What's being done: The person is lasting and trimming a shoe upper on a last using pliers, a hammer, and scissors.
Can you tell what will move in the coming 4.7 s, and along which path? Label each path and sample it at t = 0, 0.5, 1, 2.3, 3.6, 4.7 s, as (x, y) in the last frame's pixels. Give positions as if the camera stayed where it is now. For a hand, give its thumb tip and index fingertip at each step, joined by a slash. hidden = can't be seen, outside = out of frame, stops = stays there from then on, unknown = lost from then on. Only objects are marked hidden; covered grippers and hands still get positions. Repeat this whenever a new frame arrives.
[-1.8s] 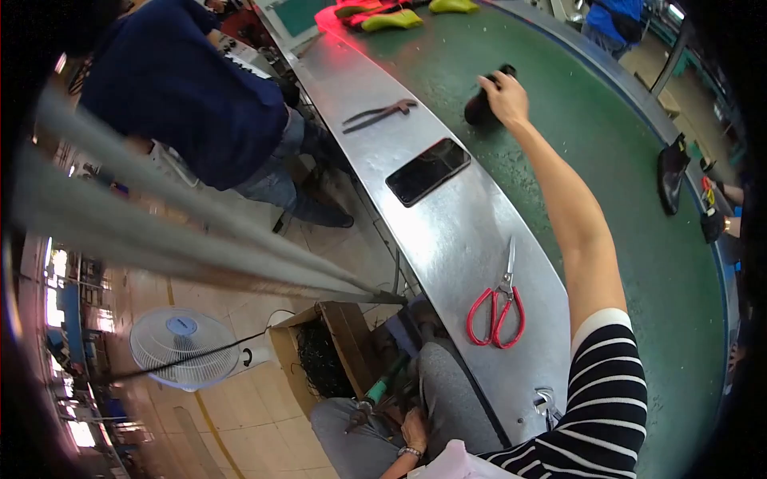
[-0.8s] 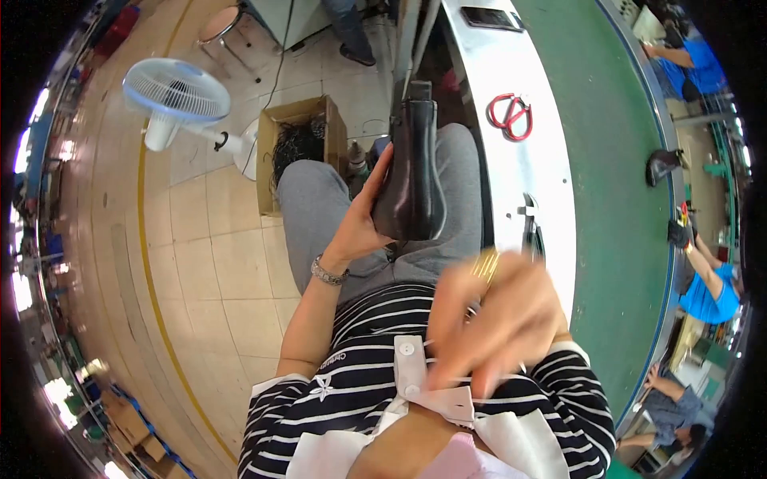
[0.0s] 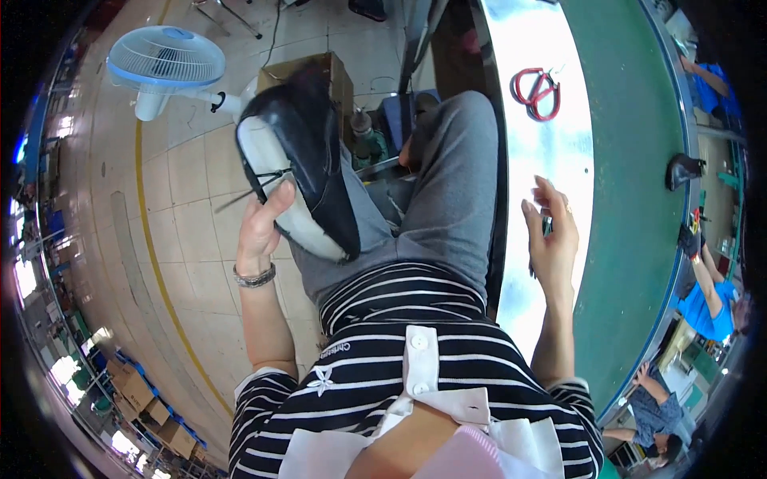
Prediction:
black ankle boot on a last: (300, 162) (361, 170) (365, 160) (374, 164) (376, 168) (379, 172)
green-handled lasting pliers: (545, 222) (548, 227) (411, 137) (407, 132) stops
black tie string: (266, 181) (354, 127) (364, 136) (374, 138) (360, 133) (373, 132)
left hand: (282, 189)/(290, 167) (362, 138)/(365, 132) (355, 97)/(359, 71) (360, 98)/(369, 77) (347, 99)/(360, 77) (356, 89)/(368, 74)
right hand: (524, 209)/(538, 182) (558, 226)/(548, 215) (412, 166)/(418, 120) (415, 154)/(414, 103) (400, 145)/(390, 101) (417, 143)/(414, 95)

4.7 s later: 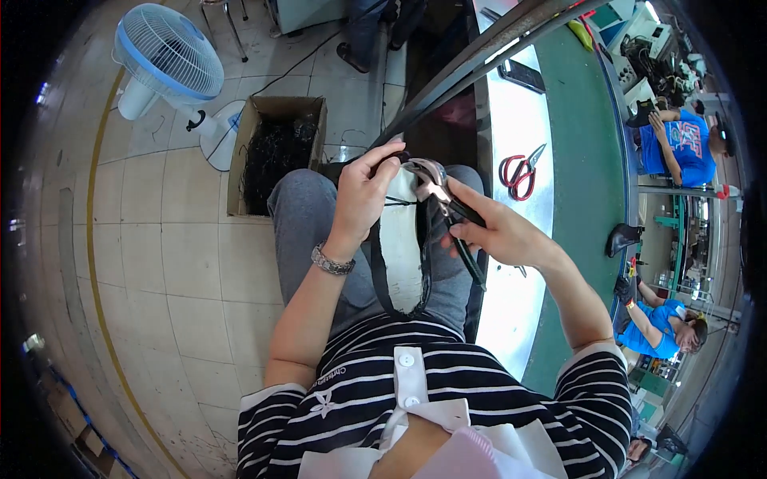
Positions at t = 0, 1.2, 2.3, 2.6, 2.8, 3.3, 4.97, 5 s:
black ankle boot on a last: (400, 239) (392, 235) (362, 229) (384, 224) (393, 226) (408, 226) (377, 226) (377, 226)
green-handled lasting pliers: (455, 213) (431, 164) (512, 258) (524, 274) stops
red-handled scissors: (521, 172) (521, 172) (521, 172) (523, 181) (525, 219) (458, 286) (528, 197) (528, 197)
black tie string: (399, 202) (393, 197) (379, 192) (390, 192) (391, 193) (401, 192) hidden hidden
left hand: (393, 159)/(401, 146) (389, 167)/(396, 145) (385, 266)/(388, 258) (400, 268)/(391, 265) (418, 292)/(410, 275) (422, 294)/(406, 286) (251, 158)/(238, 133) (251, 160)/(236, 135)
right hand: (453, 223)/(445, 178) (438, 200)/(428, 140) (521, 173)/(531, 171) (517, 183)/(537, 182) (519, 227)/(514, 221) (481, 290)/(459, 314) (527, 253)/(536, 243) (529, 259)/(538, 250)

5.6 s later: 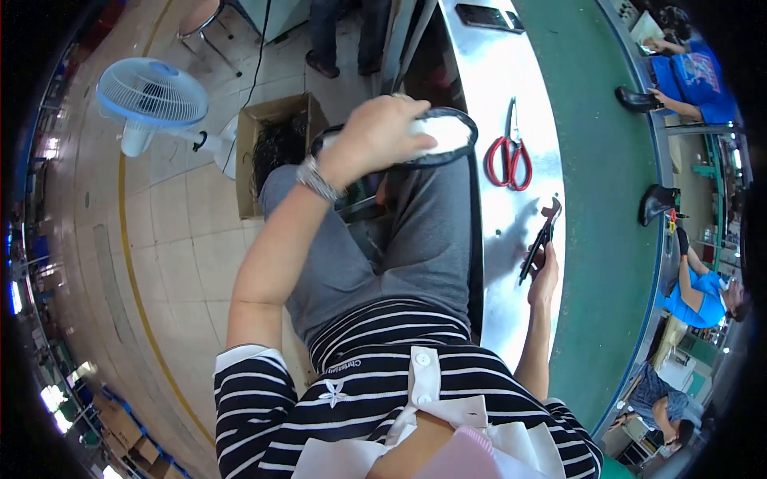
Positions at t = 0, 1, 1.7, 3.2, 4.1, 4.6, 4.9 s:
black ankle boot on a last: (401, 141) (388, 137) (397, 134) (404, 141) (392, 157) (393, 156) (400, 155)
green-handled lasting pliers: (542, 239) (468, 157) (469, 138) (454, 162) (455, 158) (460, 152) (458, 146)
left hand: (433, 141)/(424, 107) (395, 109)/(407, 94) (406, 90)/(414, 93) (414, 130)/(404, 88) (408, 175)/(409, 120) (405, 179)/(412, 126) (412, 176)/(414, 131)
right hand: (548, 246)/(534, 242) (467, 144)/(449, 126) (469, 138)/(462, 109) (465, 170)/(465, 130) (449, 191)/(449, 139) (476, 194)/(455, 142) (496, 184)/(462, 131)

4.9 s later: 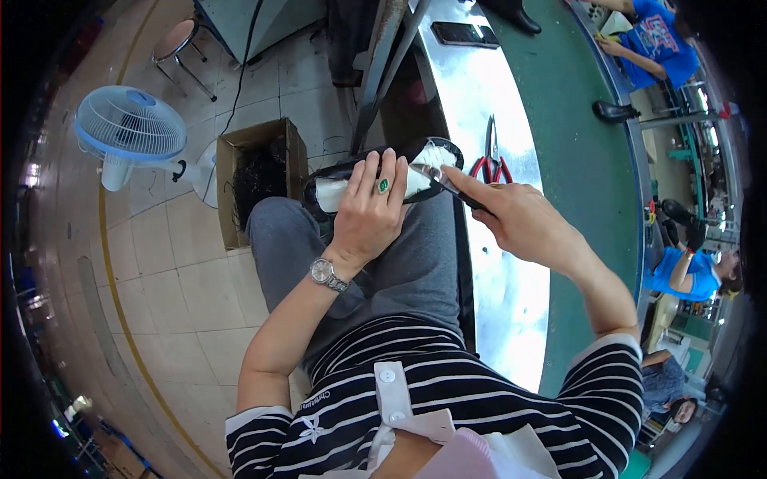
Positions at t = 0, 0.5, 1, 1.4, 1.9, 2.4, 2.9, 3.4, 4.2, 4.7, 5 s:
green-handled lasting pliers: (458, 192) (444, 158) (460, 196) (473, 200) (497, 138) (466, 157) (449, 169) (455, 151) (438, 211) (426, 178) (416, 175)
left hand: (401, 203)/(402, 160) (403, 194)/(404, 163) (407, 200)/(400, 142) (422, 199)/(423, 134) (424, 199)/(430, 154) (424, 196)/(421, 165) (428, 197)/(425, 170) (424, 198)/(419, 171) (368, 190)/(371, 148) (371, 197)/(374, 158) (372, 193)/(374, 161)
right hand: (484, 209)/(451, 160) (446, 180)/(442, 129) (455, 211)/(451, 167) (471, 189)/(455, 170) (485, 154)/(504, 108) (463, 174)/(463, 121) (443, 184)/(442, 137) (453, 178)/(459, 118) (429, 221)/(416, 183) (428, 191)/(411, 143) (425, 185)/(416, 132)

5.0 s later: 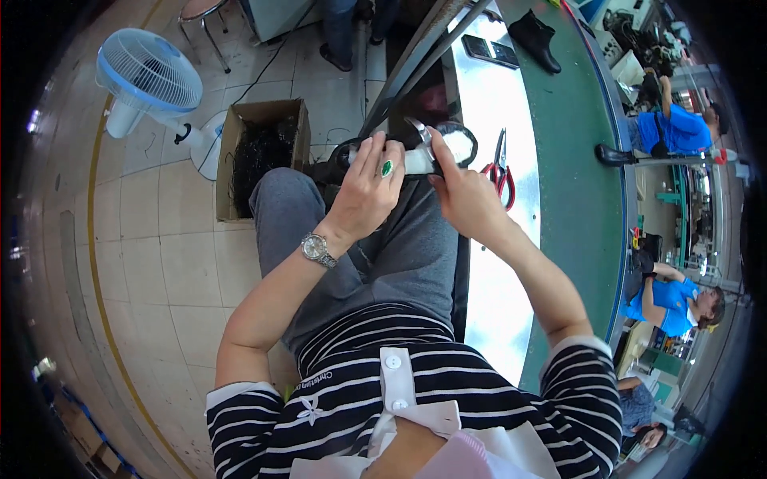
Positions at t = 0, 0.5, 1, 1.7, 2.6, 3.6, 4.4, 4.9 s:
black ankle boot on a last: (407, 153) (396, 155) (395, 152) (396, 192) (356, 223) stops
green-handled lasting pliers: (436, 165) (436, 141) (402, 158) (448, 160) (372, 235) (367, 165) (360, 188) (366, 211)
left hand: (390, 178)/(399, 147) (365, 181)/(369, 131) (368, 184)/(364, 135) (362, 219)/(343, 151) (337, 243)/(327, 241) (351, 203)/(349, 175) (352, 212)/(350, 177) (357, 232)/(356, 195)
right hand: (443, 176)/(442, 127) (430, 172)/(427, 114) (410, 173)/(404, 124) (442, 172)/(439, 140) (400, 253)/(357, 215) (381, 179)/(333, 149) (367, 203)/(327, 160) (385, 216)/(342, 184)

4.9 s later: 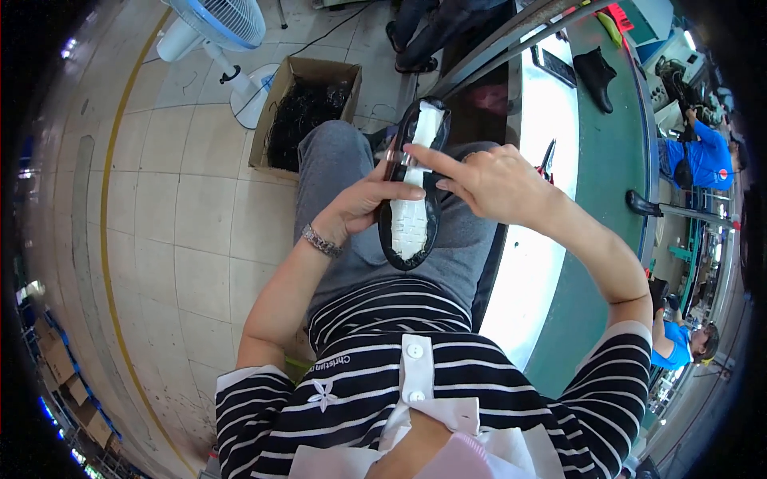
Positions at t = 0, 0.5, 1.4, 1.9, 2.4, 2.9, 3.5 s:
green-handled lasting pliers: (434, 170) (445, 203) (432, 182) (420, 202) (423, 219) (402, 282) (407, 247)
left hand: (420, 188)/(418, 156) (373, 174)/(399, 155) (410, 195)/(397, 158) (417, 234)/(419, 212) (421, 238)/(422, 220) (420, 246)/(417, 224) (399, 233)/(403, 209)
right hand: (450, 180)/(417, 138) (480, 212)/(431, 178) (450, 201)/(407, 158) (437, 211)/(396, 173) (450, 226)/(397, 197) (428, 276)/(376, 274) (439, 248)/(378, 244)

